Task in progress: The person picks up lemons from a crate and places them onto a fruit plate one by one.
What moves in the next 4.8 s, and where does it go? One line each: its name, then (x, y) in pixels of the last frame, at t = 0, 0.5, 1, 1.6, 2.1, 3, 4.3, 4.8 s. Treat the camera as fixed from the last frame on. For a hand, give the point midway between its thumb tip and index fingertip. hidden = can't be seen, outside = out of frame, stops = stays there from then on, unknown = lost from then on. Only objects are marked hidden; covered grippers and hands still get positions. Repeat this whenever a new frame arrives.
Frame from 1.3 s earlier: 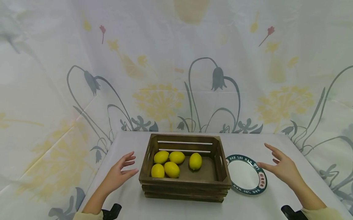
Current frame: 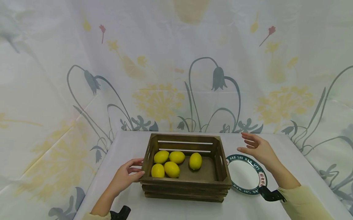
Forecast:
yellow lemon: (195, 161) (195, 161) (195, 161) (195, 161) (195, 161) (194, 161) (180, 158) (176, 143)
right hand: (241, 140) (227, 134) (217, 133) (207, 134) (198, 140) (196, 159) (179, 156) (177, 141)

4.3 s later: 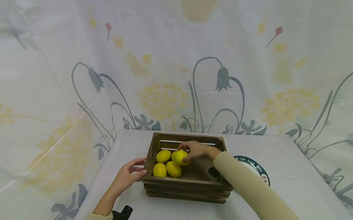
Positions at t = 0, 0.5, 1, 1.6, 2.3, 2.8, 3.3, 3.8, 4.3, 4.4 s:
yellow lemon: (182, 158) (179, 143) (190, 137) (213, 138) (233, 146) (245, 151) (246, 156) (243, 161) (242, 165) (241, 165)
right hand: (182, 155) (179, 141) (191, 133) (214, 134) (234, 141) (245, 146) (245, 151) (242, 158) (241, 161) (241, 161)

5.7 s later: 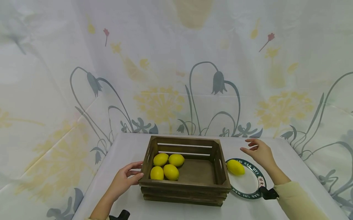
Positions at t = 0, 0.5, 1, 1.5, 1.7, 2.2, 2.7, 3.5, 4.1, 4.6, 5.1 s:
right hand: (244, 144) (241, 138) (233, 132) (223, 130) (219, 130) (207, 130) (197, 136) (185, 154) (177, 163) (174, 175) (177, 176)

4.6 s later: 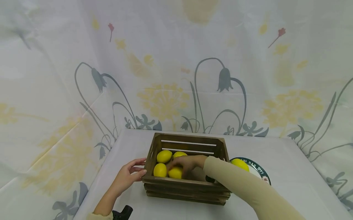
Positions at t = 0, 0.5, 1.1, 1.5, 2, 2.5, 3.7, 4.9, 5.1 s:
yellow lemon: (175, 172) (178, 172) (172, 161) (171, 154) (177, 146) (189, 144) (230, 152) (253, 164) (254, 167)
right hand: (177, 173) (181, 174) (173, 160) (172, 152) (179, 144) (191, 142) (232, 150) (255, 161) (255, 163)

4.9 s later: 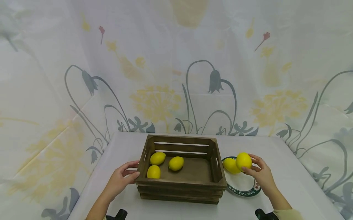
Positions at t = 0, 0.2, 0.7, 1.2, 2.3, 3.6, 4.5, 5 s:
yellow lemon: (244, 163) (245, 165) (246, 172) (243, 171) stops
right hand: (246, 160) (246, 162) (248, 169) (249, 167) (256, 148) (230, 129) (210, 129) (199, 134)

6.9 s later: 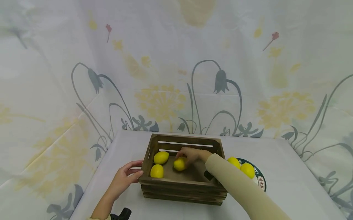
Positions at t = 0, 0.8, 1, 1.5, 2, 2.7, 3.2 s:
yellow lemon: (180, 164) (173, 163) (170, 159) (169, 147) (181, 138) (210, 134) (227, 142)
right hand: (183, 163) (174, 162) (170, 157) (168, 145) (181, 135) (212, 130) (229, 138)

